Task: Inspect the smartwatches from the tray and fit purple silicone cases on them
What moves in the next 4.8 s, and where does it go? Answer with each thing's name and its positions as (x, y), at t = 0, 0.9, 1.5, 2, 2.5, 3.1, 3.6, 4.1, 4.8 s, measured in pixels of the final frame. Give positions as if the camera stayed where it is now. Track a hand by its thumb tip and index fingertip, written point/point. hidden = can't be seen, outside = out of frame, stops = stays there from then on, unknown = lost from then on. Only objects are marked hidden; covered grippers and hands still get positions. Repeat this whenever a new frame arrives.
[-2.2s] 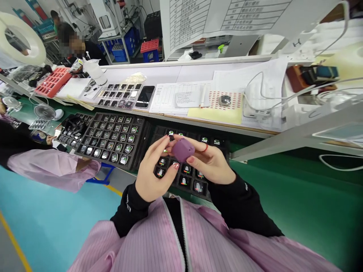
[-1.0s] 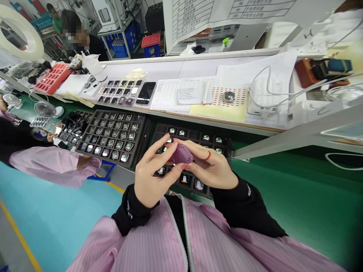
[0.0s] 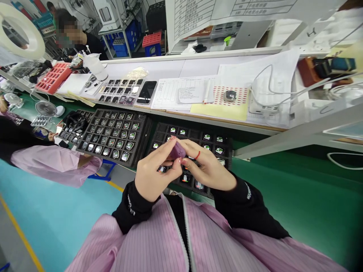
purple smartwatch: (178, 150) (182, 152) (183, 157) (186, 161) (193, 162) (190, 162) stops
left hand: (176, 161)/(179, 139) (180, 159)/(180, 141) (186, 172)/(185, 145) (185, 173)/(183, 147) (190, 178)/(194, 150) (184, 175)/(190, 152) (184, 176)/(186, 150) (183, 172)/(188, 155) (185, 174)/(190, 157)
right hand: (181, 161)/(171, 137) (185, 154)/(174, 135) (186, 163)/(177, 140) (190, 166)/(180, 145) (195, 169)/(184, 146) (192, 168)/(182, 147) (190, 171)/(181, 147) stops

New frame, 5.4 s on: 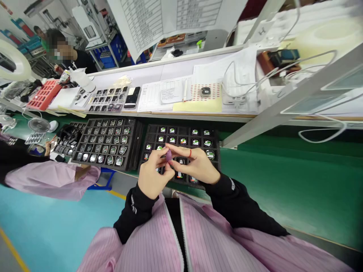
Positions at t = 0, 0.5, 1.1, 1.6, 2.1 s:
purple smartwatch: (168, 156) (221, 172) (255, 179) stops
left hand: (167, 167)/(169, 150) (210, 184)/(211, 165) (193, 195)/(201, 190) (183, 190)/(198, 184) (185, 187)/(196, 185)
right hand: (170, 163)/(163, 145) (218, 172)/(222, 164) (243, 188)/(262, 192) unknown

